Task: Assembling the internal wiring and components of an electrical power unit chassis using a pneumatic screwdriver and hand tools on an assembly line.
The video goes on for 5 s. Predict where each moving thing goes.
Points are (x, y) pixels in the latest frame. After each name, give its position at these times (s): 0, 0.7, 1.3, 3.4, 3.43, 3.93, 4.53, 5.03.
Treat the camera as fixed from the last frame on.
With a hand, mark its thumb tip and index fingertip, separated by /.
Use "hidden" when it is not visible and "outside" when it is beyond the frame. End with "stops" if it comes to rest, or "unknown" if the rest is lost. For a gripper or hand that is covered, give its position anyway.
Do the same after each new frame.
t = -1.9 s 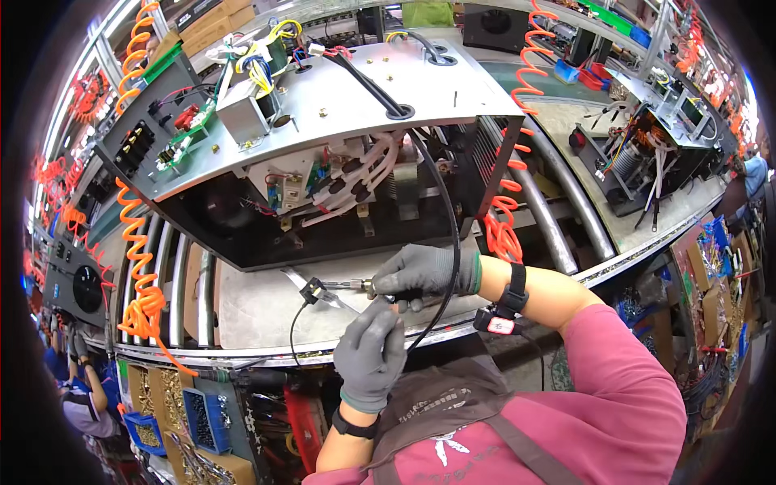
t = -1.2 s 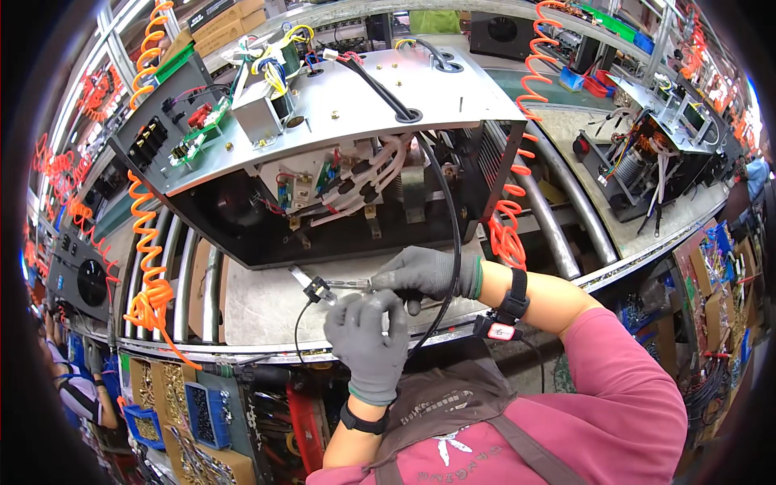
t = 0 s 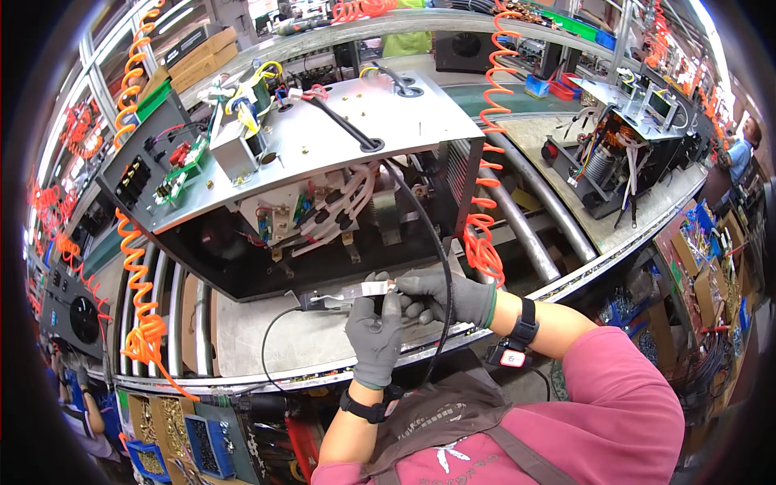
flat metal busbar with black sensor and thin lead: (346, 295) (357, 250) (369, 247) (369, 244) (366, 244) (368, 242) (370, 241) (379, 244)
thick black cable with red ring terminal: (445, 261) (536, 228) (528, 228) (543, 240) stops
left hand: (392, 298)/(383, 279) (428, 246)/(418, 245) (446, 232)/(437, 229) (432, 230)/(424, 221) (432, 230)/(423, 220) (432, 234)/(425, 219) (436, 226)/(428, 213) (406, 364)/(409, 338)
right hand: (402, 278)/(396, 294) (506, 220)/(466, 245) (436, 212)/(422, 224) (387, 234)/(388, 228) (386, 234)/(387, 227) (392, 235)/(396, 228) (385, 236)/(388, 228) (402, 256)/(392, 241)

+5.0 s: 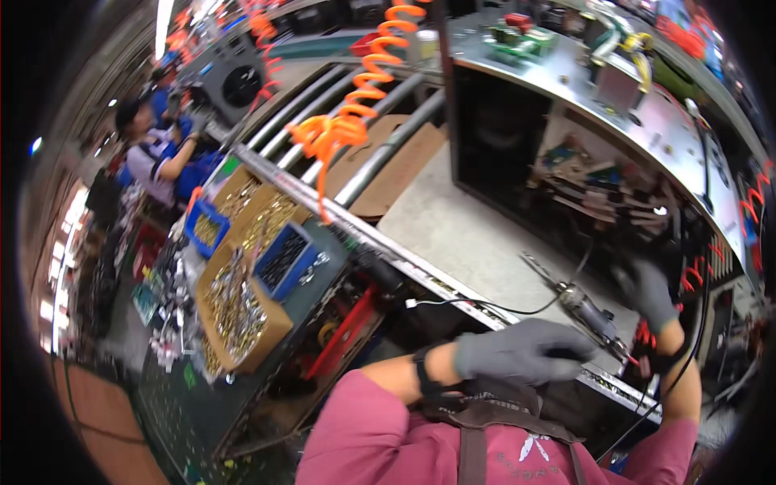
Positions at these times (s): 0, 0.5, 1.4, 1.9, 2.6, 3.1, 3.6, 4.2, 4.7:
silver pneumatic screwdriver: (588, 313) (577, 304) (636, 334) (634, 326) (727, 387) (670, 445) (666, 416) (677, 441) (669, 470)
thick black cable with red ring terminal: (703, 315) (703, 315) (703, 315) (703, 315) (703, 315) (703, 315) (703, 315) (703, 315) (660, 345)
left hand: (578, 364)/(586, 344) (259, 218)/(259, 214) (345, 34)/(344, 36) outside (385, 26)/(392, 26) (571, 367)/(568, 363) (586, 348)/(581, 361) (620, 356)/(612, 348) (664, 289)/(656, 284)
right hand: (614, 273)/(617, 254) (575, 322)/(584, 296) (601, 327)/(636, 324) (602, 329)/(641, 330) (687, 400)/(715, 404) (691, 439)/(696, 425) (687, 413)/(692, 404) (699, 447)/(706, 434) unknown

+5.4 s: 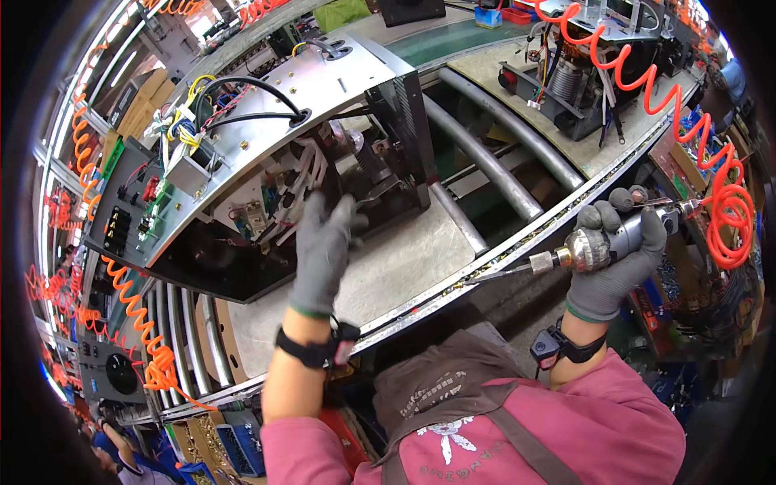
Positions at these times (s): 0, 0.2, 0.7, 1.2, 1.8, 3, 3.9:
silver pneumatic screwdriver: (616, 241) (604, 231) (584, 235) (585, 240) (568, 241) (434, 160) (380, 130)
thick black cable with red ring terminal: (337, 188) (330, 212) (366, 221) (396, 216) (396, 220) (368, 186) hidden
left hand: (351, 198)/(340, 194) (352, 274)/(325, 252) (372, 282)/(368, 274) (434, 284)/(438, 277) (442, 277)/(443, 263) (379, 190)/(384, 191) (395, 177)/(382, 145)
right hand: (651, 210)/(642, 197) (639, 202)/(628, 190) (617, 203)/(607, 189) (618, 209)/(609, 195) (590, 213)/(587, 199) (398, 157)/(406, 131) (349, 145)/(347, 137)

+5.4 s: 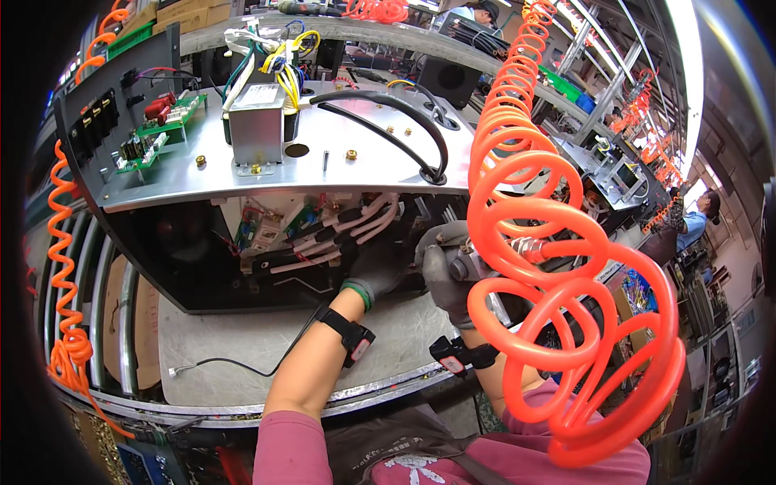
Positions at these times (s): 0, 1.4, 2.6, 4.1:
silver pneumatic screwdriver: (461, 264) (483, 331) (396, 340) (396, 340)
left hand: (406, 257)/(419, 219) (419, 258)/(398, 224) (120, 450)/(104, 429) unknown
right hand: (571, 355)/(584, 301) (497, 302)/(486, 308) (420, 341)/(408, 346) (358, 228)/(347, 223)

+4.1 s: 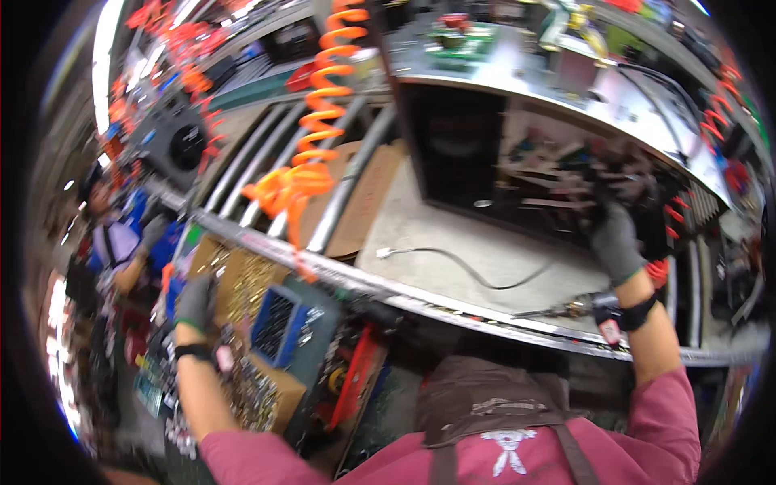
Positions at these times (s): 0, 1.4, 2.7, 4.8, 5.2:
silver pneumatic screwdriver: (588, 303) (588, 303) (588, 303) (588, 310) (612, 300)
short pink-sleeved wire with metal lugs: hidden (494, 294) hidden (527, 264) (535, 244)
left hand: (216, 279)/(217, 279) (521, 257)/(497, 264) (528, 229)/(528, 224) (529, 212)/(533, 225) (523, 232)/(535, 227)
right hand: (600, 188)/(591, 181) (568, 257)/(549, 226) (580, 232)/(578, 201) (581, 324)/(591, 293) (492, 319)/(493, 303)

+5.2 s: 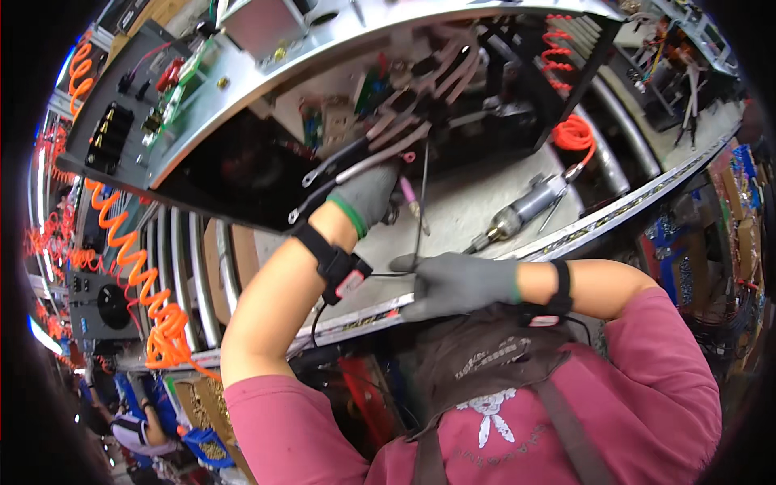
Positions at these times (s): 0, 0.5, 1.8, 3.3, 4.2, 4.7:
silver pneumatic screwdriver: (524, 209) (524, 209) (524, 231) (513, 227) (452, 244) (444, 247)
short pink-sleeved wire with metal lugs: (410, 198) (408, 218) (392, 208) (398, 213) (416, 200) (421, 208)
left hand: (390, 196)/(398, 182) (392, 152)/(410, 146) (376, 129)/(407, 135) (392, 149)/(411, 150) (452, 209)/(417, 202) (459, 207)/(428, 194)
right hand: (409, 306)/(407, 282) (498, 322)/(489, 313) (512, 260)/(524, 242) (498, 253)/(510, 241) (430, 250)/(444, 239) (422, 252)/(434, 241)

